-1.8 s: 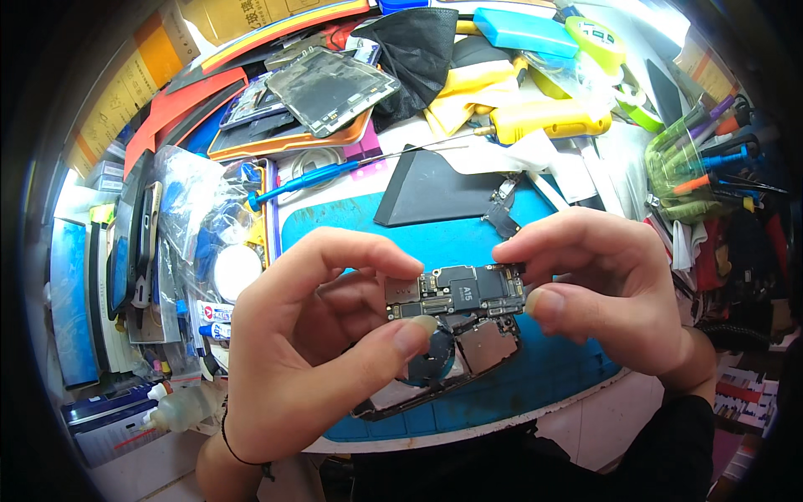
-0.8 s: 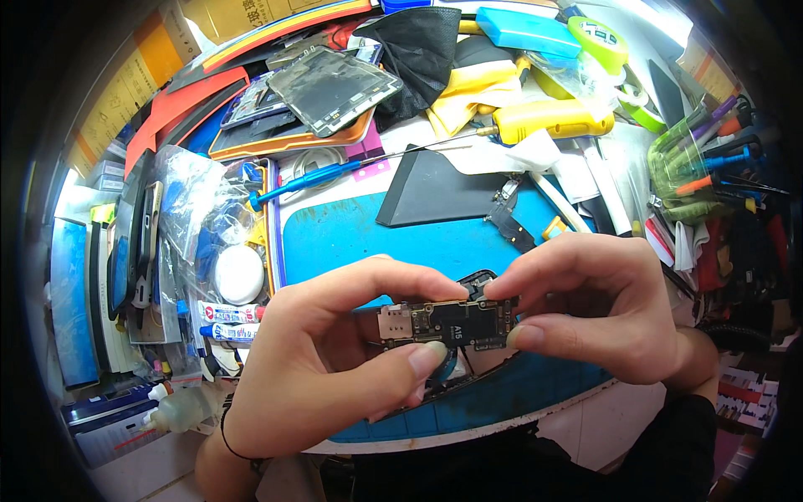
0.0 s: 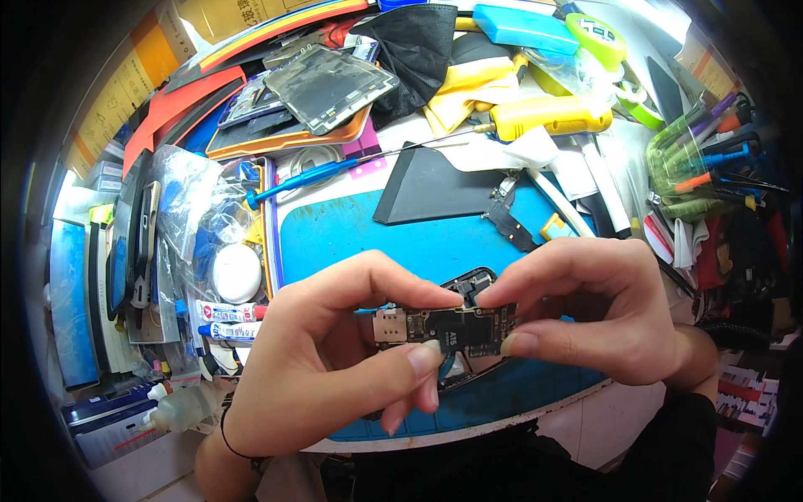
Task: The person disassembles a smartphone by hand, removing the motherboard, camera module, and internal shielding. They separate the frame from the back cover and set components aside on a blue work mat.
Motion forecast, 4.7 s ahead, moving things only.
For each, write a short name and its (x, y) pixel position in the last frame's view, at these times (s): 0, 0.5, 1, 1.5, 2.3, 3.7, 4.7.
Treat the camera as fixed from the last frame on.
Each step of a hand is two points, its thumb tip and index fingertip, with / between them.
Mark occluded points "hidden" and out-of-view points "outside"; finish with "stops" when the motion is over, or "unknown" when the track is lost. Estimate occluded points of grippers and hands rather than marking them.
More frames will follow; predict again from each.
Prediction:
smartphone motherboard with A15 label: (443, 329) (443, 341) (443, 333) (450, 336) (453, 342) stops
left hand: (436, 353)/(434, 304) (432, 347)/(437, 318) (437, 342)/(428, 300) (442, 351)/(441, 308) (439, 342)/(444, 307) (435, 332)/(425, 307) (441, 352)/(427, 312)
right hand: (509, 352)/(479, 295) (508, 365)/(477, 311) (494, 373)/(469, 315) (492, 367)/(480, 331) (503, 355)/(492, 323) (490, 372)/(475, 302) (490, 377)/(475, 309)

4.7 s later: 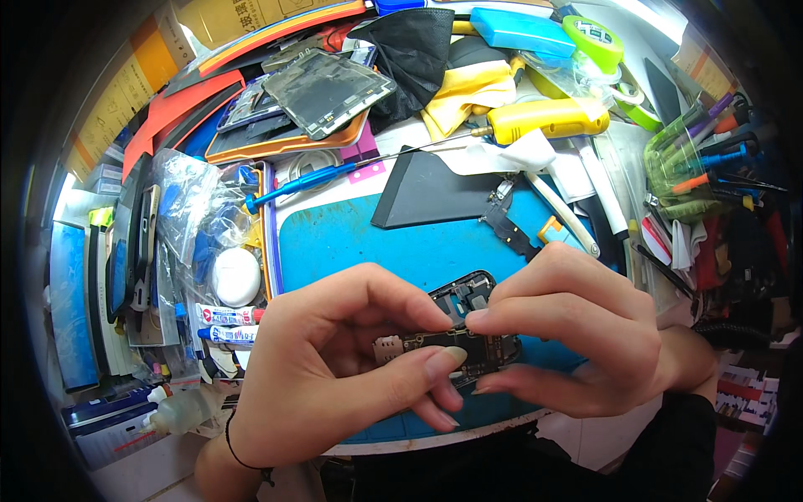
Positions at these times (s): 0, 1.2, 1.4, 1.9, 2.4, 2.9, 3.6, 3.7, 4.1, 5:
smartphone motherboard with A15 label: (445, 348) (450, 334) (454, 333) (470, 327) (478, 331) (480, 333) (481, 338) (482, 338) (483, 340) (479, 349)
left hand: (439, 355)/(424, 316) (418, 310)/(430, 309) (418, 320)/(432, 314) (441, 361)/(442, 300) (452, 384)/(442, 265) (454, 389)/(448, 279) (453, 395)/(452, 284) (453, 395)/(453, 284) (453, 395)/(454, 284) (456, 380)/(461, 300)
right hand: (487, 380)/(472, 313) (496, 363)/(477, 283) (501, 352)/(476, 262) (509, 338)/(467, 232) (504, 350)/(457, 235) (503, 352)/(457, 240) (498, 351)/(454, 243) (497, 351)/(457, 245) (499, 343)/(467, 248) (510, 337)/(504, 320)

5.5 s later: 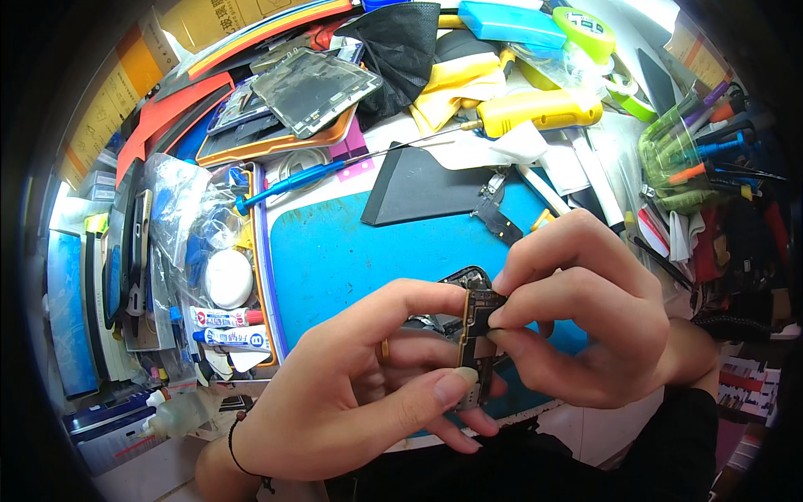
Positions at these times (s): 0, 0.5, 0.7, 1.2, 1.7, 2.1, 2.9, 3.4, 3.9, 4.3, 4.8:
left hand: (454, 377)/(457, 297) (455, 378)/(458, 298) (454, 377)/(457, 297) (446, 358)/(457, 300) (435, 343)/(454, 305) (436, 342)/(456, 306) (442, 345)/(459, 304) (443, 344)/(459, 306) (439, 343)/(457, 303) (435, 343)/(456, 303) (432, 342)/(454, 301)

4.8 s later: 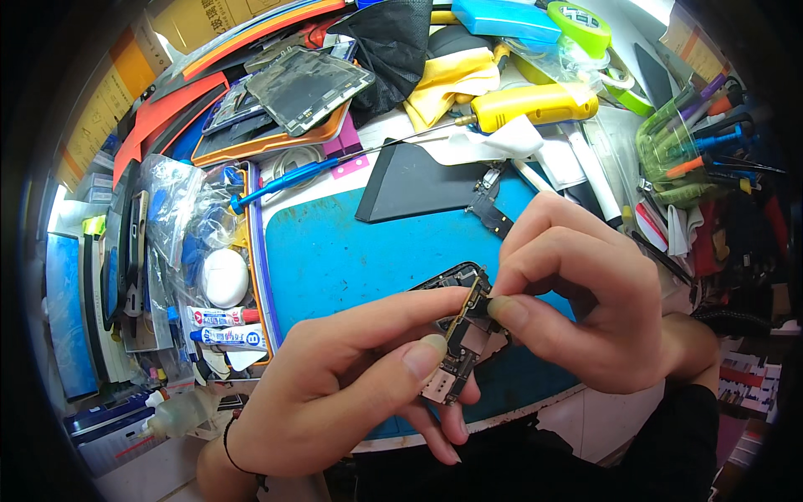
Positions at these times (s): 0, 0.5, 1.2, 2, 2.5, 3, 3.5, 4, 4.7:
smartphone motherboard with A15 label: (464, 340) (463, 339) (465, 333) (469, 329) (467, 329) (457, 323) (461, 322) (469, 324) (472, 331)
left hand: (426, 338)/(450, 297) (425, 336)/(450, 297) (428, 336)/(450, 293) (430, 332)/(455, 296) (431, 334)/(454, 295) (421, 331)/(447, 292) (424, 332)/(454, 301) (431, 334)/(465, 315) (432, 352)/(469, 321)
right hand: (501, 314)/(500, 299) (500, 308)/(502, 295) (508, 302)/(504, 285) (513, 293)/(504, 279) (517, 282)/(505, 271) (520, 321)/(496, 281) (499, 290)/(481, 262) (493, 309)/(480, 268) (496, 326)/(493, 289)

